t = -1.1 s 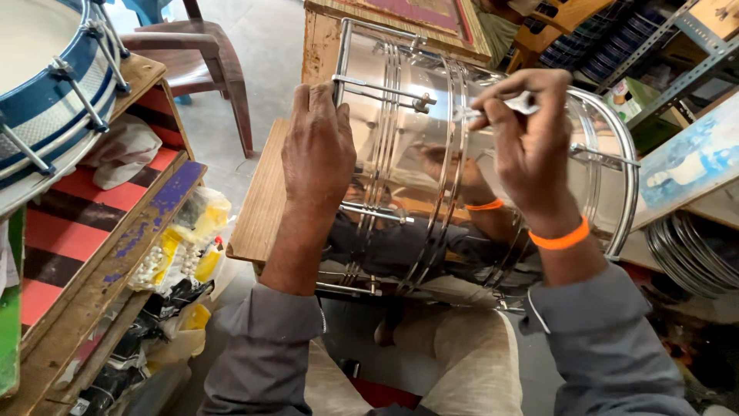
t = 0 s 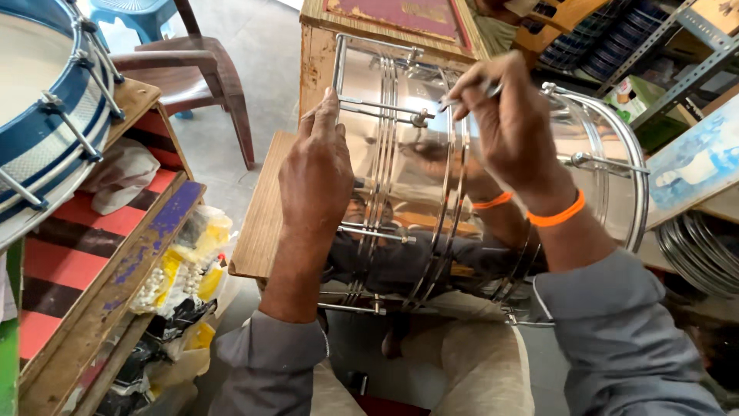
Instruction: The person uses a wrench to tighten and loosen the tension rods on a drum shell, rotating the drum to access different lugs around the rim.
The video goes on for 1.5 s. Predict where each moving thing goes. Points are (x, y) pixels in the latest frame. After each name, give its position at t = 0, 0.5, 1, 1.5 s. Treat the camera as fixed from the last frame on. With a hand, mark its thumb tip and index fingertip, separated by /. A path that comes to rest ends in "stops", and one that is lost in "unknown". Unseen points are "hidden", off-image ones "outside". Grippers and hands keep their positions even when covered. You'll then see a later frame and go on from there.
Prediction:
small metal wrench: (471, 96) (436, 81) (432, 109) (416, 86)
right hand: (467, 82)/(476, 85) (425, 58)/(426, 57) (422, 127)/(439, 103) (407, 43)/(403, 52)

